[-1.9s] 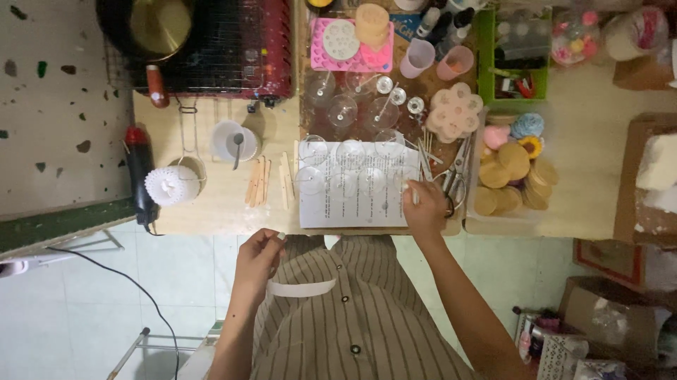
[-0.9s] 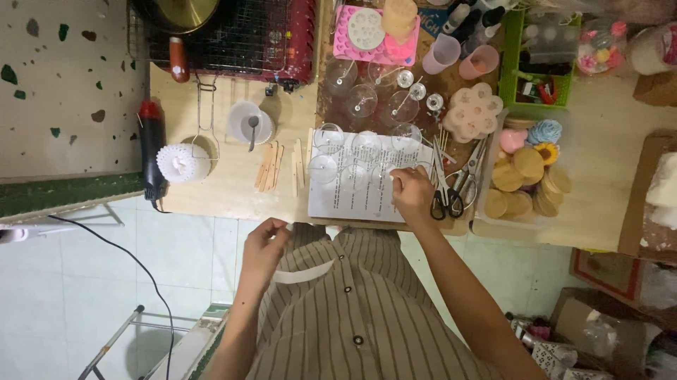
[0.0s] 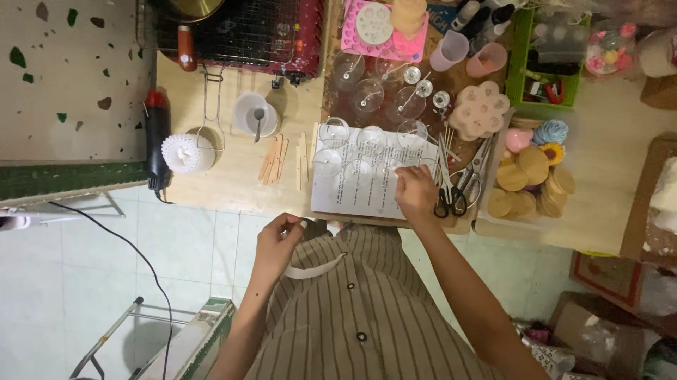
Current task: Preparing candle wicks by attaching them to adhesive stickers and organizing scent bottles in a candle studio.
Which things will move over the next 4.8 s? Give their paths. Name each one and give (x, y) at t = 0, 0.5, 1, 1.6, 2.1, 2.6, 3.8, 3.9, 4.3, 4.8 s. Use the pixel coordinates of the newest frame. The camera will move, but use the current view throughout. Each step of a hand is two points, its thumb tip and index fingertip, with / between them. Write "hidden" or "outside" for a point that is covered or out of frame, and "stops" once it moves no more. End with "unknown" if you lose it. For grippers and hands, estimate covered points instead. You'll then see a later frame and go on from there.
white sticker backing strip: (314, 271) (306, 274) (301, 278) (276, 267) (362, 292) hidden hidden hidden hidden hidden
left hand: (298, 227)/(299, 226) (288, 229)/(290, 231) (280, 233)/(281, 233) (242, 224)/(245, 224) (345, 219)/(346, 217) outside outside outside outside outside
right hand: (401, 177)/(397, 172) (364, 181)/(362, 175) (362, 178)/(360, 173) (310, 208)/(305, 191) (374, 264)/(352, 234) (614, 363)/(613, 349) outside outside outside outside

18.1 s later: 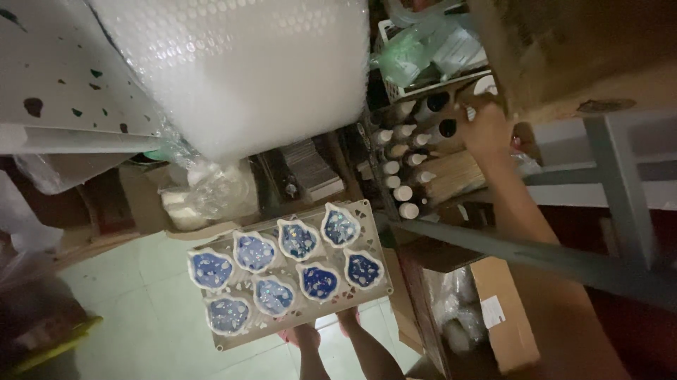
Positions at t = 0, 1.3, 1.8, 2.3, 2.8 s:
scent bottle with black cap: (429, 107) hidden (414, 327) (359, 273) (362, 261)
right hand: (453, 105)/(454, 96) (539, 265)/(548, 254) (495, 288)/(492, 272) (455, 158)/(457, 145) (478, 130)/(481, 120)

